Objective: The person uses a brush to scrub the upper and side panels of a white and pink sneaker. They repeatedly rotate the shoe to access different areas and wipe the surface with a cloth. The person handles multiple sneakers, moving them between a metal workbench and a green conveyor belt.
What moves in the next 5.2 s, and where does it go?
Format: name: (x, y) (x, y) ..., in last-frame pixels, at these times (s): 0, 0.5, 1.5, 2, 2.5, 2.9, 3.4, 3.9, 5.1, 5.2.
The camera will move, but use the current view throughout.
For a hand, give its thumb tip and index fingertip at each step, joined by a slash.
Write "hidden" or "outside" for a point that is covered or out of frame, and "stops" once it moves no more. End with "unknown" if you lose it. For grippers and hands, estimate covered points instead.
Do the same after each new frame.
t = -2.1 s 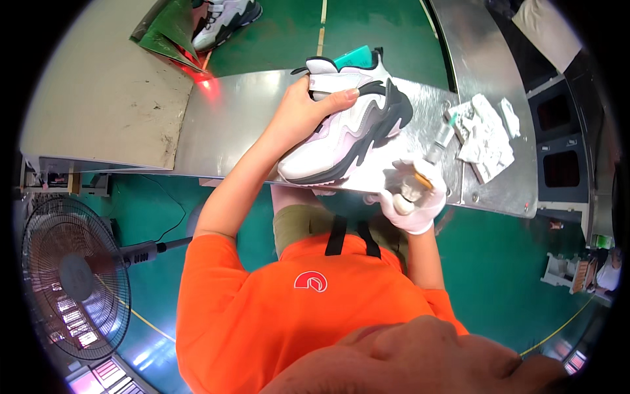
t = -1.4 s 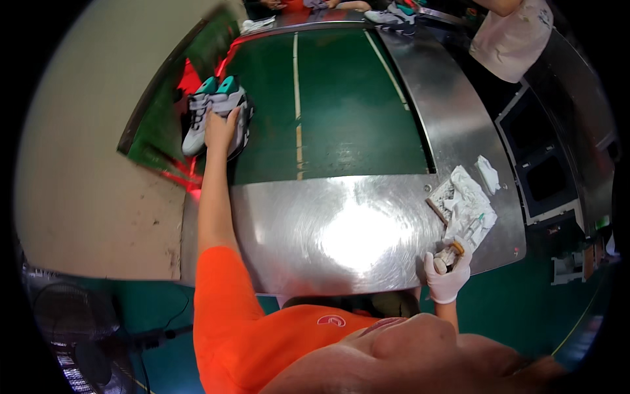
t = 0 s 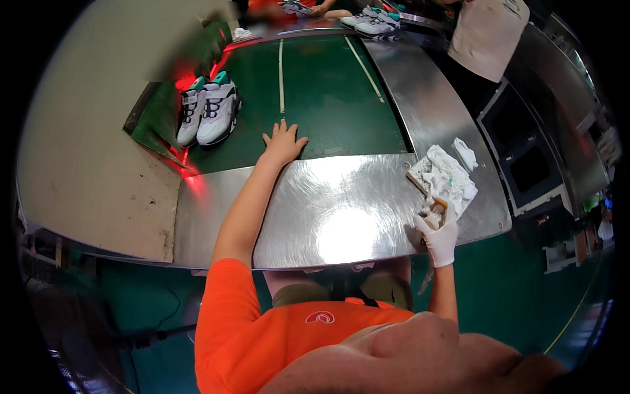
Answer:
white and pink sneaker: (298, 7) (298, 7) (298, 7) (298, 7) (363, 64) (355, 133) (343, 224) (344, 221) (349, 230) (351, 230)
green-tipped syringe applicator with padded grip: (439, 205) (453, 181) (449, 199) (454, 200) (452, 205) (442, 196) (445, 228) (431, 231) (440, 232) (440, 234)
left hand: (305, 141)/(294, 127) (305, 140)/(294, 124) (314, 132)/(313, 120) (340, 75)/(328, 63) (367, 63)/(347, 47) (340, 150)/(348, 131) (322, 256)/(328, 254) (322, 256)/(328, 253) (338, 265)/(344, 259) (341, 266)/(346, 258)
right hand: (415, 218)/(433, 200) (431, 194)/(450, 176) (427, 213)/(445, 195) (425, 215)/(448, 194) (422, 221)/(446, 200) (423, 212)/(442, 189) (471, 249)/(439, 222) (471, 254)/(425, 233) (478, 254)/(437, 239) (478, 258)/(438, 242)

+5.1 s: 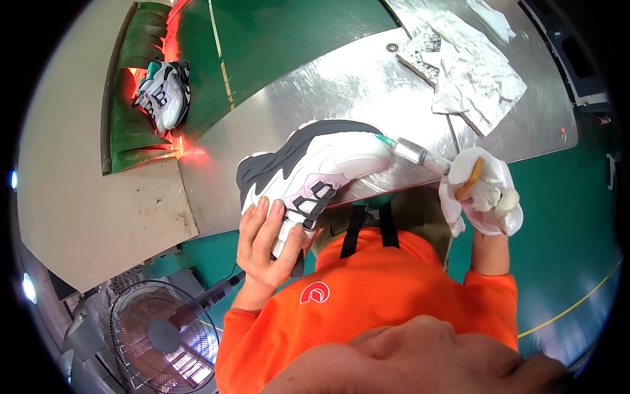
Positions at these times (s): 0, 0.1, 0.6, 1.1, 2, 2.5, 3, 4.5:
white and pink sneaker: (307, 177) (310, 176) (309, 175) (310, 175) (306, 126) (306, 110) (289, 136) (240, 138)
green-tipped syringe applicator with padded grip: (445, 167) (447, 170) (450, 184) (444, 197) (407, 168) (401, 169) (419, 166) (290, 107)
left hand: (305, 225)/(297, 224) (308, 226)/(298, 224) (311, 226)/(300, 223) (314, 225)/(306, 223) (281, 171)/(263, 127) (265, 117)/(302, 68) (350, 98)/(357, 84) (190, 103)/(217, 97)
right hand: (509, 225)/(448, 174) (509, 230)/(450, 178) (504, 248)/(444, 185) (454, 280)/(436, 199) (395, 239)/(395, 182) (385, 235)/(389, 178) (421, 251)/(409, 174) (306, 128)/(296, 110)

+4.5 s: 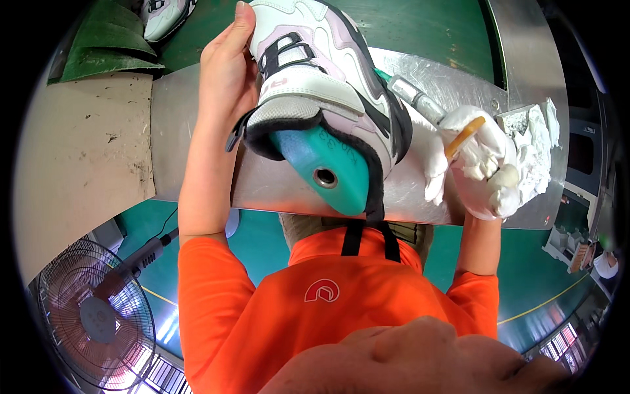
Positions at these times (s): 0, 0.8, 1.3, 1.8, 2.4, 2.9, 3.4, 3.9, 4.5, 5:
white and pink sneaker: (320, 98) (325, 87) outside outside outside stops
green-tipped syringe applicator with padded grip: (445, 123) (506, 129) (514, 161) (510, 174) (511, 159) (512, 163) (513, 163) (514, 163) (515, 186) (508, 197)
left hand: (246, 4)/(282, 18) (249, 8)/(274, 15) (175, 16)/(174, 28) (207, 4)/(169, 12) (367, 22)/(362, 18) (363, 22)/(356, 17) (363, 23)/(355, 18) (363, 22)/(355, 18) (354, 17)/(347, 6) unknown
right hand: (486, 184)/(426, 118) (529, 201)/(505, 126) (486, 160)/(512, 151) (476, 168)/(510, 163) (479, 159)/(504, 147) (481, 160)/(507, 148) (481, 162)/(508, 149) (480, 161)/(509, 150) (476, 183)/(514, 175) (461, 202)/(497, 193)

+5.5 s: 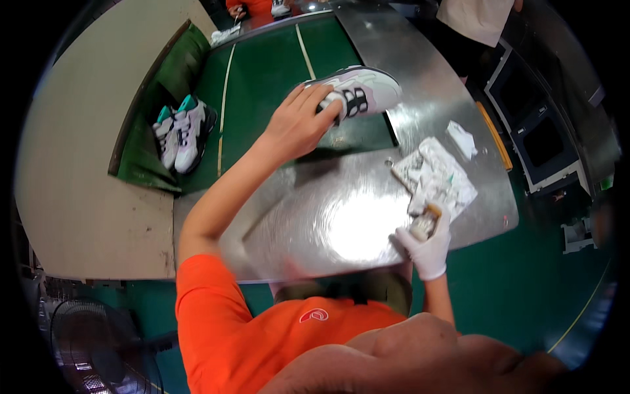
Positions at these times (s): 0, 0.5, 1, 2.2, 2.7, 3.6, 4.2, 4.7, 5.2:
white and pink sneaker: (352, 94) (265, 280) (239, 255) (255, 239) (270, 239) (319, 242) (329, 243) stops
green-tipped syringe applicator with padded grip: (434, 209) (435, 228) (374, 231) (345, 225) (374, 225) (418, 237) (424, 254) (427, 263) (416, 270)
left hand: (328, 118)/(335, 102) (290, 276)/(294, 279) (294, 274)/(297, 278) (294, 274)/(297, 276) (293, 272)/(296, 271) (296, 275)/(302, 272) (305, 280)/(312, 274) stops
right hand: (400, 232)/(429, 204) (418, 253)/(427, 216) (405, 267)/(374, 224) (380, 245)/(351, 223) (428, 240)/(381, 223) (467, 258)/(416, 235) (468, 284)/(417, 254) (470, 290)/(416, 257) (419, 309)/(408, 265)

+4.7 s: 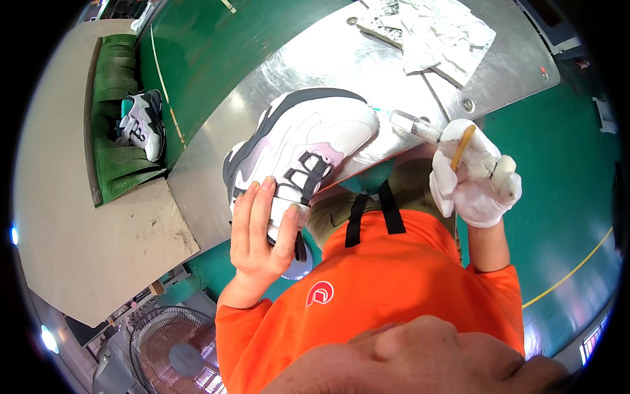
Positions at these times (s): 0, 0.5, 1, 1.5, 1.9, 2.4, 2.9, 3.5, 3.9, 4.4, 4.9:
white and pink sneaker: (297, 153) (291, 151) (294, 157) (291, 157) (292, 157) (289, 156) (290, 122) (285, 106) (283, 123) (300, 111) (305, 101)
green-tipped syringe applicator with padded grip: (445, 140) (429, 155) (406, 98) (454, 84) (428, 167) (413, 168) (407, 147) (397, 160) (405, 153) (427, 60) (369, 50)
left hand: (294, 207)/(291, 201) (292, 204)/(289, 197) (297, 208)/(295, 204) (294, 206)/(296, 204) (301, 208)/(297, 205) (295, 208)/(293, 204) (264, 179)/(241, 130) (236, 121)/(274, 58) (351, 96)/(360, 82) (254, 60)/(260, 13) (211, 80)/(218, 54)
right hand: (522, 182)/(429, 133) (446, 220)/(417, 148) (373, 152)/(392, 90) (428, 114)/(442, 77) (446, 234)/(416, 161) (422, 241)/(401, 172) (407, 223)/(393, 155) (393, 230)/(385, 174) (405, 222)/(392, 164) (476, 116)/(406, 70) (428, 93)/(353, 56)

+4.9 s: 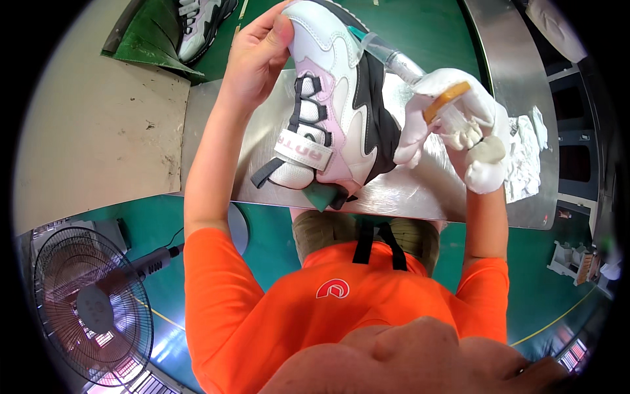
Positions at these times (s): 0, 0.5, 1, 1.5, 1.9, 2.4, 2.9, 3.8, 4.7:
white and pink sneaker: (333, 103) (353, 97) (474, 186) (480, 186) (421, 110) (261, 6) (243, 7) stops
white and pink sneaker: hidden outside outside outside outside outside outside outside (417, 160)
green-tipped syringe applicator with padded grip: (431, 91) (494, 89) hidden hidden (550, 150) (524, 178) (527, 182) (506, 151) (538, 191)
left hand: (275, 19)/(301, 8) (314, 14)/(328, 1) (538, 159)/(528, 40) (537, 160)/(556, 74) (473, 60)/(461, 18) (214, 5)/(206, 10) outside (434, 0)/outside (375, 198)/(399, 198)
right hand: (456, 169)/(411, 87) (549, 167)/(489, 81) unknown

